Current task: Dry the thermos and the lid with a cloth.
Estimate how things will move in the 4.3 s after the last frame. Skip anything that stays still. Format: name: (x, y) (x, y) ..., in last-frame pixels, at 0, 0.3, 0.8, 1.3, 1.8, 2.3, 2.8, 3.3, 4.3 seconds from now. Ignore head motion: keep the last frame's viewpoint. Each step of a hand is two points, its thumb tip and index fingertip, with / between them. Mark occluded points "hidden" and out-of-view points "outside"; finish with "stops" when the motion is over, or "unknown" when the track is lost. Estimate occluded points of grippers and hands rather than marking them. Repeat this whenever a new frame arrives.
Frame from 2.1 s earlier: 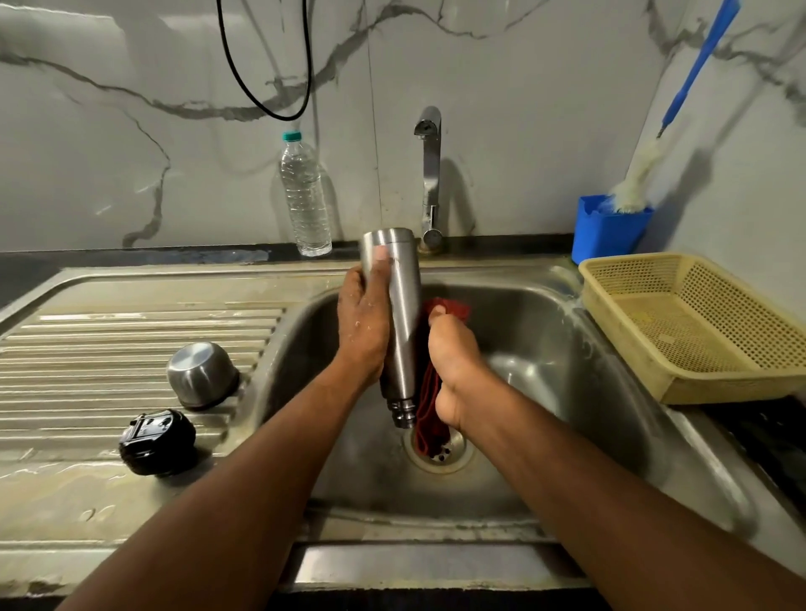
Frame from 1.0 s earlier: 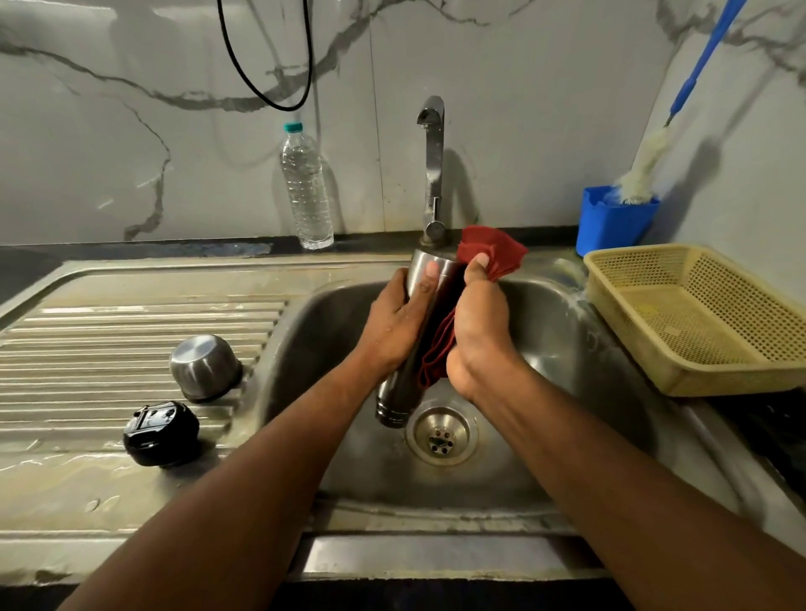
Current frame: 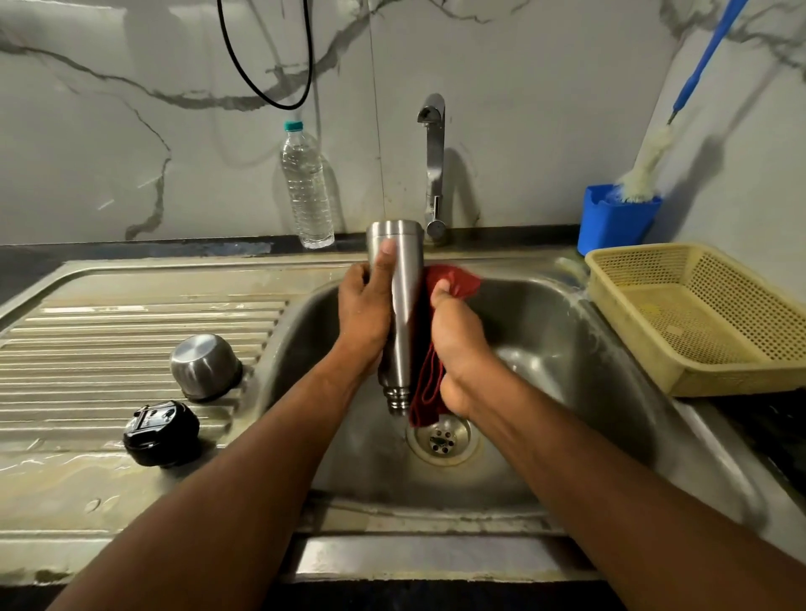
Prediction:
stainless steel thermos: (399, 315) (408, 333) (400, 324) (402, 322) (416, 324) (416, 329) (416, 327) (402, 299) (364, 291)
red cloth: (429, 346) (433, 349) (476, 294) (438, 260) (444, 253) (438, 249) (437, 248) (445, 300) (414, 329)
left hand: (389, 243)/(394, 275) (410, 256)/(417, 280) (450, 323)/(420, 283) (434, 333)/(420, 280) (454, 334)/(433, 276) (457, 338)/(438, 277) (459, 336)/(439, 275) (420, 261)/(389, 249) (336, 237)/(327, 270)
right hand: (442, 281)/(406, 305) (455, 278)/(422, 296) (487, 243)/(465, 266) (438, 257)/(425, 266) (445, 257)/(434, 280) (446, 259)/(429, 275) (443, 257)/(429, 279) (439, 267)/(414, 287) (384, 370)/(409, 262)

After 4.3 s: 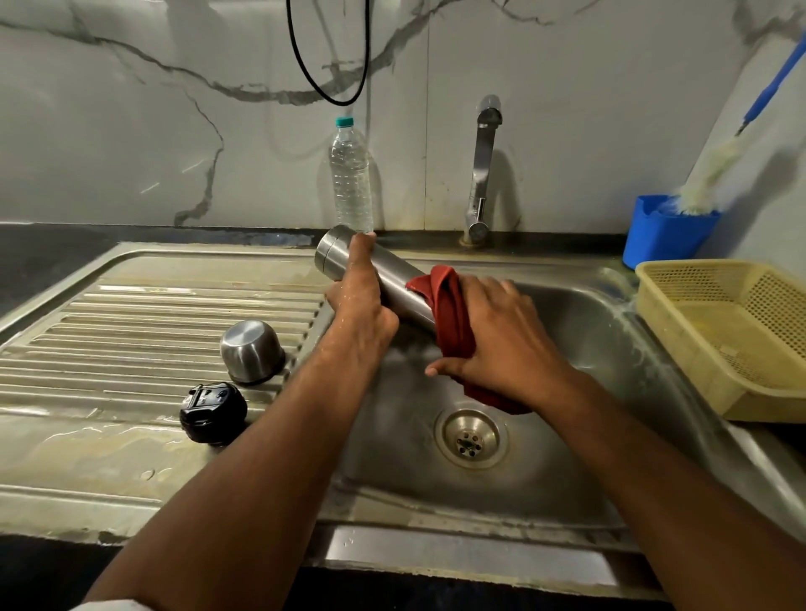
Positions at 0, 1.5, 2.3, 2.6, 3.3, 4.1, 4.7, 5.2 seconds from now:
stainless steel thermos: (405, 289) (449, 293) (441, 312) (451, 314) (454, 320) (454, 316) (457, 312) (451, 319)
red cloth: (456, 330) (478, 368) (469, 362) (503, 396) (484, 386) (502, 394) (484, 374) (494, 390)
left hand: (383, 234)/(370, 266) (469, 248)/(456, 238) (457, 237)/(413, 239) (436, 240)/(448, 217) (442, 248)/(443, 226) (446, 230)/(457, 228) (479, 257)/(452, 252) (436, 236)/(448, 220)
right hand: (424, 368)/(455, 262) (424, 362)/(450, 289) (423, 370)/(464, 299) (443, 360)/(428, 335) (429, 359)/(439, 322) (446, 365)/(432, 337) (437, 353)/(472, 297) (432, 359)/(430, 326)

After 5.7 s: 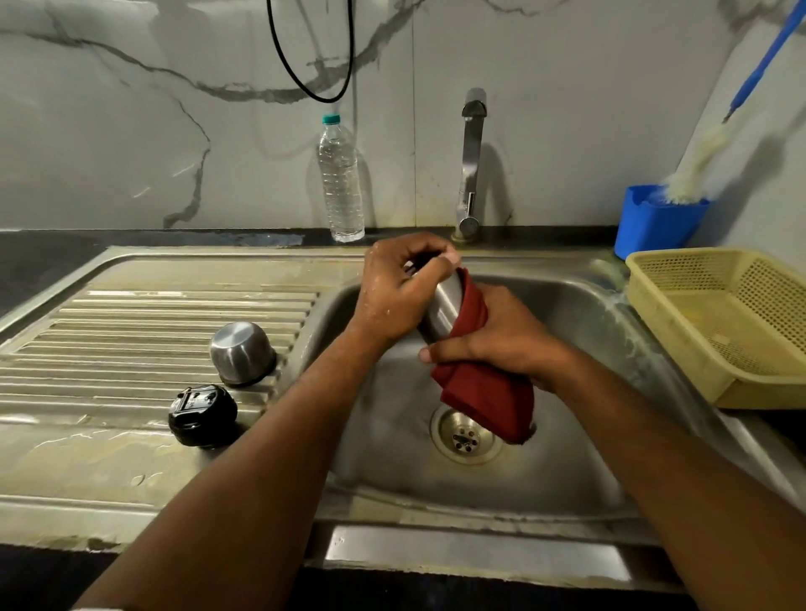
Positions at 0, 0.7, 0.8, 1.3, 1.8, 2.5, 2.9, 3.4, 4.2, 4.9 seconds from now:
stainless steel thermos: (451, 321) (463, 321) (458, 315) (458, 323) (428, 295) (426, 243) (467, 267) (492, 252) (302, 209) (251, 229)
red cloth: (481, 378) (491, 381) (488, 379) (505, 385) (491, 387) (506, 332) (524, 304) (487, 307) (485, 333) (484, 333)
left hand: (446, 250)/(452, 260) (453, 244)/(452, 253) (445, 237)/(446, 250) (432, 239)/(428, 228) (414, 218)/(393, 230) (401, 226)/(368, 211) (434, 302)/(411, 272) (458, 325)/(448, 295) (329, 263)/(301, 258) (281, 287)/(254, 262)
right hand: (422, 352)/(437, 304) (435, 348)/(431, 314) (429, 339)/(435, 307) (447, 363)/(439, 328) (432, 364)/(437, 336) (485, 267)/(479, 286) (527, 225)/(530, 256) (492, 236)/(483, 261) (478, 305)/(480, 296) (472, 314)/(485, 303)

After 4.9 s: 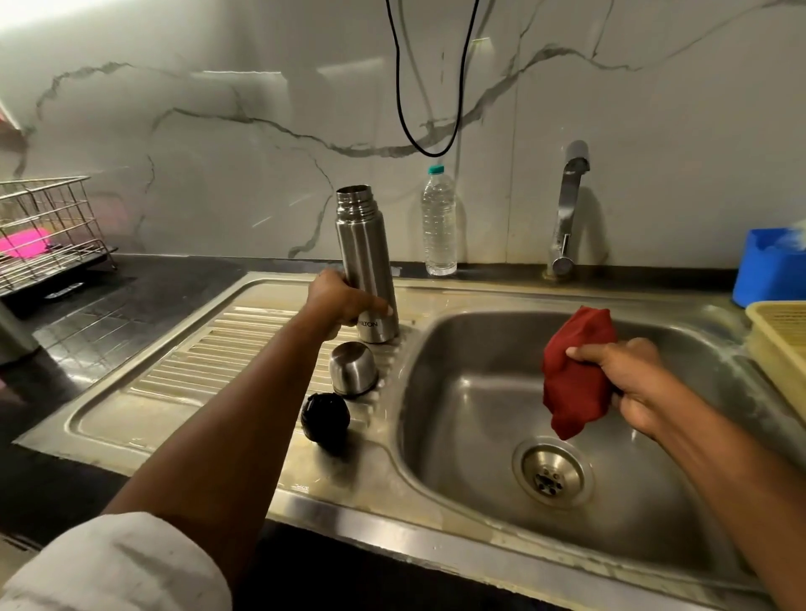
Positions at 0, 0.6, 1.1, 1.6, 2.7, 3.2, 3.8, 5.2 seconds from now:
red cloth: (577, 373) (570, 378) (563, 377) (572, 316) (568, 364) (573, 352) (558, 338) (560, 364)
steel cup lid: (354, 368) (354, 368) (409, 347) (524, 328) (528, 323) (530, 337) (517, 330) (534, 317)
left hand: (387, 315)/(364, 292) (380, 331)/(338, 325) (413, 359)/(398, 332) (536, 343)/(519, 324) (539, 347)/(533, 311) (546, 363)/(541, 322) (543, 353)/(525, 314) (531, 296)/(529, 304)
right hand: (565, 353)/(579, 343) (553, 358)/(564, 342) (547, 358)/(560, 340) (558, 325)/(574, 292) (564, 346)/(560, 339) (571, 346)/(551, 313) (568, 343)/(544, 297) (556, 351)/(552, 329)

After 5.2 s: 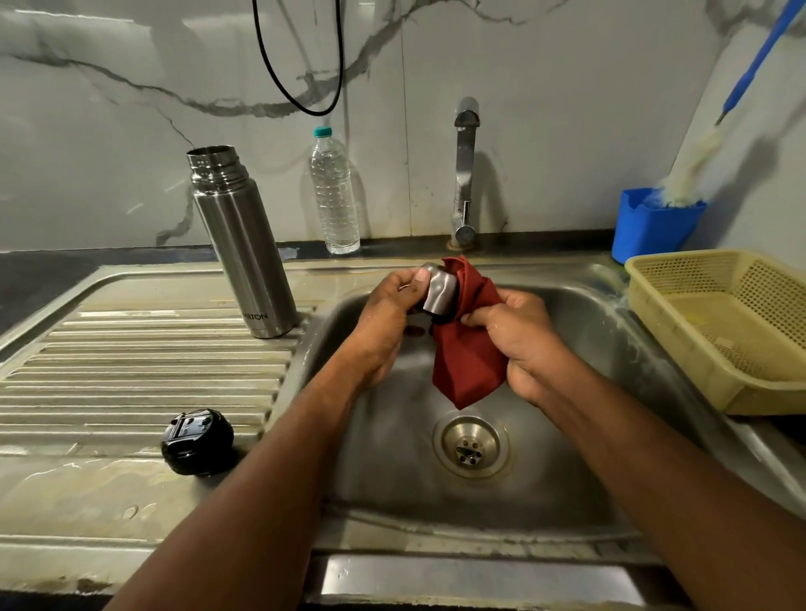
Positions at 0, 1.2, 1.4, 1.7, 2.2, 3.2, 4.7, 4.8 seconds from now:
red cloth: (467, 338) (447, 323) (464, 342) (448, 325) (453, 332) (463, 330) (444, 292) (451, 292)
steel cup lid: (437, 291) (405, 271) (440, 280) (411, 276) (417, 279) (427, 291) (401, 290) (410, 294)
left hand: (432, 268)/(433, 277) (422, 262)/(429, 275) (441, 271)/(432, 269) (422, 256)/(432, 279) (419, 278)/(430, 291) (418, 273)/(436, 287) (443, 309)/(386, 237) (444, 310)/(385, 237)
right hand: (462, 324)/(456, 301) (452, 312)/(432, 274) (470, 327)/(455, 308) (457, 318)/(438, 281) (459, 329)/(437, 294) (463, 318)/(441, 288) (480, 314)/(440, 256) (481, 311)/(447, 252)

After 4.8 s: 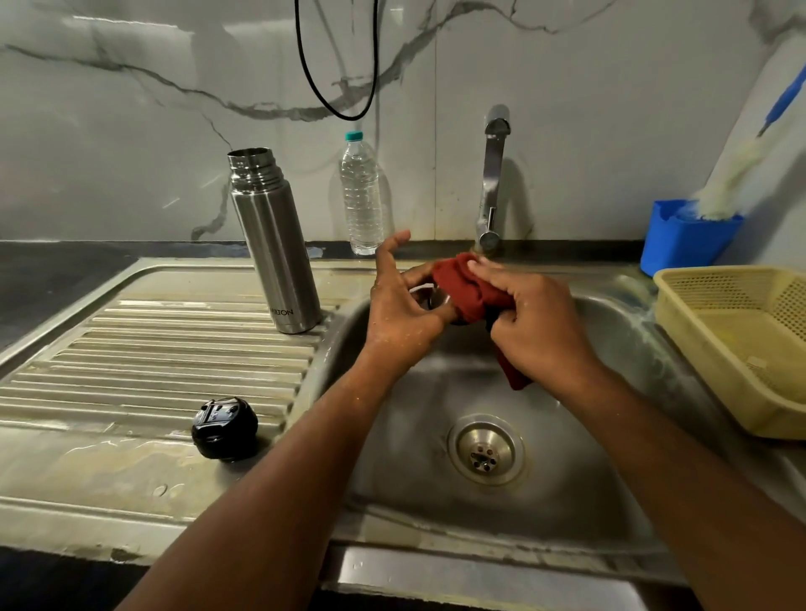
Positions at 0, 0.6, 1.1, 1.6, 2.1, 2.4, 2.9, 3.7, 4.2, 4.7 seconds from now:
red cloth: (474, 297) (503, 335) (491, 345) (482, 349) (476, 355) (489, 328) (482, 304) (469, 303) (493, 312) (505, 341)
steel cup lid: (432, 297) (392, 300) (275, 347) stops
black thermos stopper: (224, 428) (224, 428) (224, 428) (224, 428) (247, 428) (396, 322) (440, 301) (435, 304) (448, 293) (460, 282)
left hand: (465, 314)/(411, 240) (407, 297)/(382, 266) (296, 338)/(260, 329) (299, 340)/(235, 332) (275, 435)/(240, 391) (427, 347)/(392, 304) (474, 336)/(456, 301) (471, 319)/(462, 298) (474, 321)/(463, 283) (480, 315)/(460, 261)
right hand: (502, 317)/(472, 257) (497, 324)/(491, 306) (483, 329)/(477, 308) (467, 333)/(467, 313) (463, 341)/(460, 318) (478, 308)/(490, 280) (496, 317)/(476, 275) (499, 322)/(470, 276) (507, 317)/(487, 261) (506, 325)/(479, 291)

